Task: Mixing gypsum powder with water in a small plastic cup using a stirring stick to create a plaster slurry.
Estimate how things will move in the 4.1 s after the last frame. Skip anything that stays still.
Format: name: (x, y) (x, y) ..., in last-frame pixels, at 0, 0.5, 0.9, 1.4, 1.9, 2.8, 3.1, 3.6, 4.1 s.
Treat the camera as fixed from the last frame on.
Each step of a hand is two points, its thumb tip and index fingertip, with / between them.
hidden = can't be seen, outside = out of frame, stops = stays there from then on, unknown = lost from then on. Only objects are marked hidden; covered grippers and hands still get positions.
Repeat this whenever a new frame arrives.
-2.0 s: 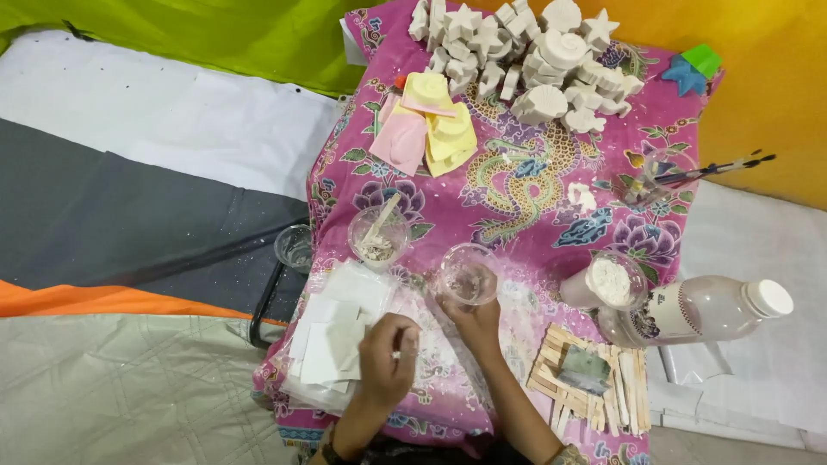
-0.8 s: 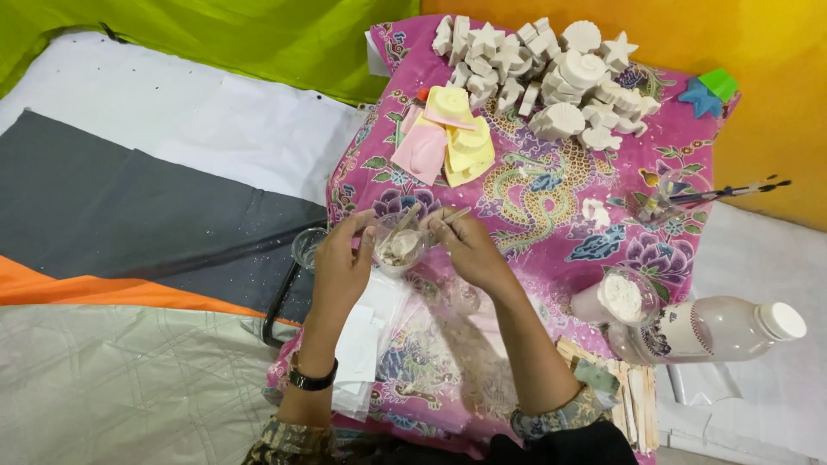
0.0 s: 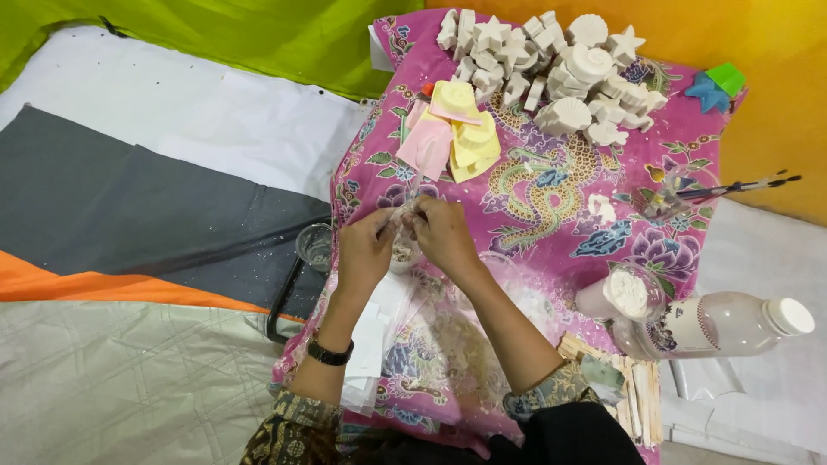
clear plastic spoon: (412, 200) (415, 201) (405, 193) (392, 193) stops
left hand: (397, 220)/(403, 213) (404, 227)/(411, 214) (408, 216)/(415, 205) (402, 218)/(405, 212) (395, 216)/(397, 217) (403, 213)/(406, 206) (395, 214)/(407, 206) (401, 205)/(400, 207) (389, 201)/(386, 210)
right hand: (412, 220)/(408, 223) (422, 222)/(420, 224) (416, 227)/(412, 214) (412, 227)/(408, 225) (415, 233)/(408, 209) (413, 226)/(404, 223) (406, 222)/(401, 223) (406, 220)/(397, 234) (410, 237)/(394, 214)

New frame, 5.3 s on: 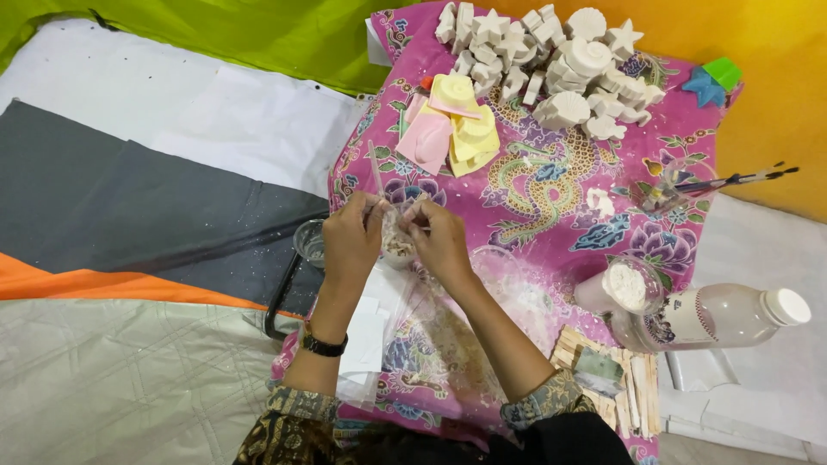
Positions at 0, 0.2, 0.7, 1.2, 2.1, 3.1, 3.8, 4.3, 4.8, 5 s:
clear plastic mixing cup: (491, 271) (491, 271) (491, 271) (491, 271) (491, 271) (491, 271) (491, 271) (491, 271) (496, 281) (503, 287)
clear plastic spoon: (381, 190) (385, 191) (385, 191) (381, 190) (379, 189) (396, 203) (449, 218) (471, 246) (669, 293) (697, 316)
left hand: (380, 201)/(379, 210) (385, 201)/(382, 211) (389, 203)/(383, 209) (385, 198)/(382, 206) (392, 203)/(382, 214) (395, 218)/(386, 225) (401, 220)/(405, 222) (401, 226)/(412, 214) (516, 329)/(461, 256) (521, 314)/(491, 264)
right hand: (403, 226)/(403, 221) (396, 215)/(397, 210) (399, 217)/(390, 222) (410, 214)/(398, 212) (416, 211)/(397, 196) (410, 222)/(404, 222) (442, 215)/(442, 208) (468, 244)/(460, 236) (703, 286)/(670, 293) (701, 315)/(669, 323)

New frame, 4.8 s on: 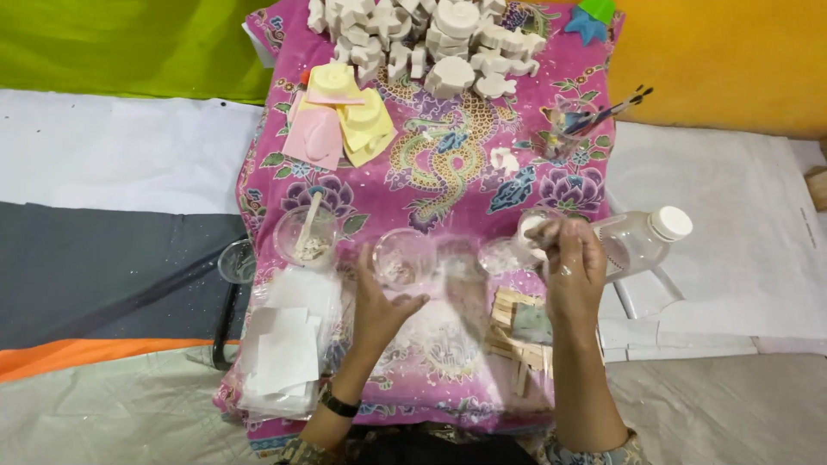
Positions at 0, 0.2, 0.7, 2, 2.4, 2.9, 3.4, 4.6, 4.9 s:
clear plastic mixing cup: (402, 261) (414, 264) (416, 280) (424, 285) (417, 282) (417, 277) (418, 274) (418, 279) (421, 281)
clear plastic spoon: (548, 235) (582, 250) (577, 210) (551, 226) (502, 230) (488, 255) (485, 260) (495, 254) (495, 257)
plastic cup of white gypsum powder: (530, 239) (530, 239) (541, 233) (465, 243) stops
left hand: (431, 303)/(366, 244) (439, 286)/(400, 245) (444, 309)/(410, 263) (430, 316)/(403, 272) (426, 310)/(398, 270) (421, 307)/(391, 268) (422, 299)/(395, 264) (433, 311)/(392, 264) (433, 313)/(399, 274)
right hand: (574, 221)/(549, 234) (583, 248)/(561, 263) (527, 251)/(566, 199) (570, 202)/(543, 213) (533, 237)/(518, 231) (516, 266)/(496, 257) (511, 265)/(488, 258) (532, 270)/(507, 263) (528, 269)/(504, 262)

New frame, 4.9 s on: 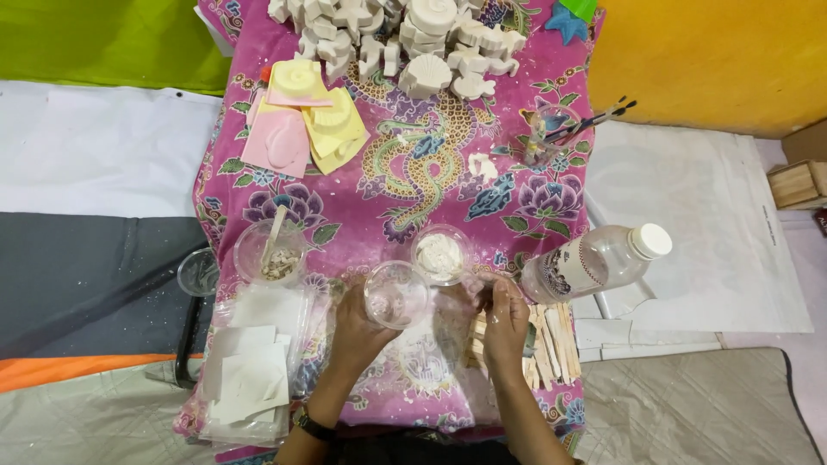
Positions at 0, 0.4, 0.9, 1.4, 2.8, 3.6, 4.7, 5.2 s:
clear plastic mixing cup: (394, 294) (395, 295) (397, 296) (389, 299) (395, 302) (397, 306) (423, 326) (424, 328)
clear plastic spoon: (470, 273) (470, 274) (468, 279) (414, 297) (416, 315) (452, 278) stops
left hand: (407, 328)/(371, 287) (409, 329)/(371, 284) (410, 326)/(364, 276) (405, 315)/(375, 272) (409, 325)/(373, 276) (407, 324)/(380, 288) (432, 352)/(415, 295) (433, 352)/(414, 295)
right hand: (504, 286)/(480, 277) (504, 294)/(484, 283) (503, 293)/(489, 290) (449, 314)/(428, 303) (440, 323)/(430, 315) (467, 288)/(452, 289) (475, 295)/(463, 292) (477, 295)/(463, 289)

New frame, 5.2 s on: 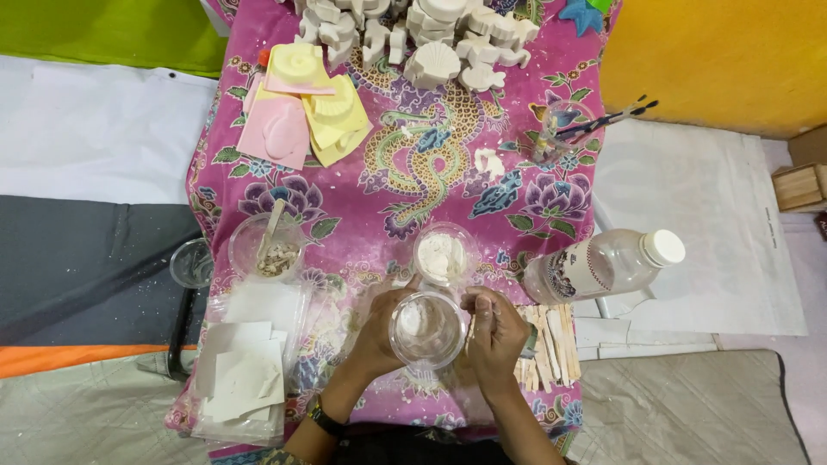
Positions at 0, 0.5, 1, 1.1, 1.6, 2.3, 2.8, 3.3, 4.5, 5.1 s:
clear plastic mixing cup: (425, 328) (426, 328) (426, 327) (426, 327) (403, 308) (397, 298) (400, 302) (399, 303) (405, 306) (407, 307)
clear plastic spoon: (461, 284) (462, 285) (463, 282) (463, 282) (477, 271) (478, 274) (434, 301) (423, 316) (457, 279) (465, 276)
left hand: (433, 352)/(415, 294) (433, 354)/(419, 293) (435, 356)/(418, 288) (433, 356)/(420, 304) (426, 339)/(397, 285) (416, 328)/(371, 272) (415, 327)/(380, 276) (417, 327)/(384, 280) (421, 340)/(392, 283) (421, 341)/(393, 282)
right hand: (482, 299)/(467, 291) (482, 297)/(468, 289) (485, 295)/(470, 288) (489, 293)/(470, 288) (525, 291)/(504, 283) (525, 295)/(511, 284) (475, 314)/(455, 310) (454, 330)/(434, 318) (475, 285)/(458, 282) (491, 281)/(475, 280)

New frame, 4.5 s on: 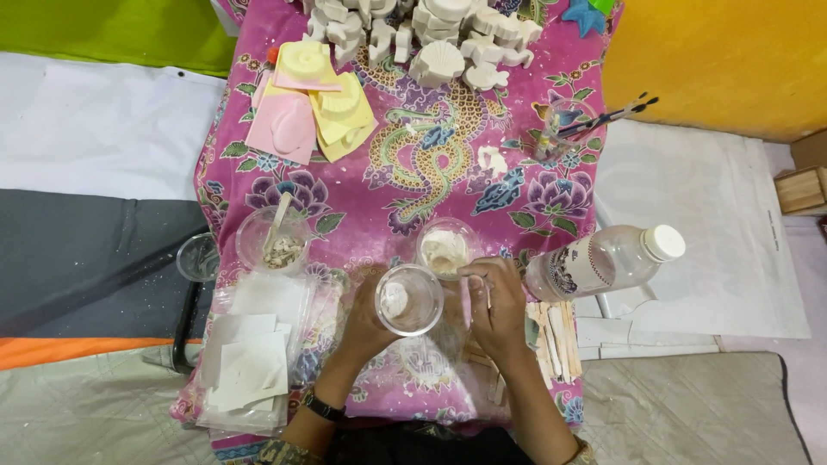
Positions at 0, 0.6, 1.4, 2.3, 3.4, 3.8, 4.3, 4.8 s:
clear plastic mixing cup: (407, 300) (409, 300) (408, 302) (408, 302) (424, 309) stops
left hand: (423, 333)/(395, 277) (422, 334)/(396, 276) (423, 332)/(396, 277) (422, 335)/(396, 278) (433, 339)/(414, 281) stops
right hand: (477, 275)/(460, 273) (492, 273)/(477, 272) (488, 274)/(477, 272) (481, 275)/(469, 274) (486, 283)/(464, 283) (494, 280)/(469, 280) (484, 279)/(464, 277) (502, 278)/(474, 279)

